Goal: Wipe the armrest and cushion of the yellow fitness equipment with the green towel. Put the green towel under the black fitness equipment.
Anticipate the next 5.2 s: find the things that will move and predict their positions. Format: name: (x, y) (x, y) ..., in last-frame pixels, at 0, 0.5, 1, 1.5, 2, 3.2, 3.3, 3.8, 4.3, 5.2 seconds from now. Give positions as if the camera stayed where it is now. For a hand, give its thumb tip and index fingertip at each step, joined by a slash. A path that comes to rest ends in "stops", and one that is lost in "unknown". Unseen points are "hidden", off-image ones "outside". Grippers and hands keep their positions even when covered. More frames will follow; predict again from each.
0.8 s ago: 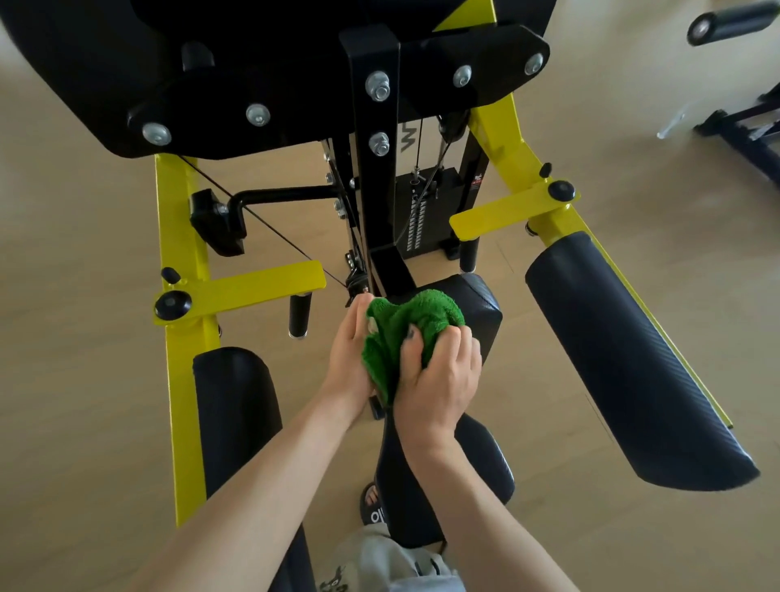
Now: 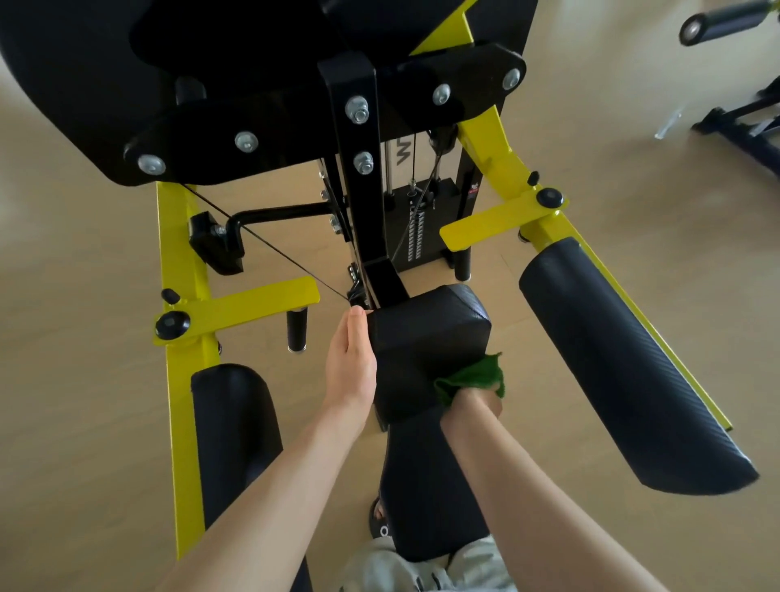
green towel: (473, 377) (409, 363) (441, 445) (712, 418) outside outside outside outside outside outside
left hand: (358, 310)/(350, 301) (363, 305)/(377, 315) (401, 302)/(393, 293) (726, 371)/(713, 368) outside outside outside outside outside outside
right hand: (472, 382)/(475, 385) (403, 372)/(397, 381) (469, 389)/(473, 410) (767, 386)/(771, 391) outside outside outside outside outside outside

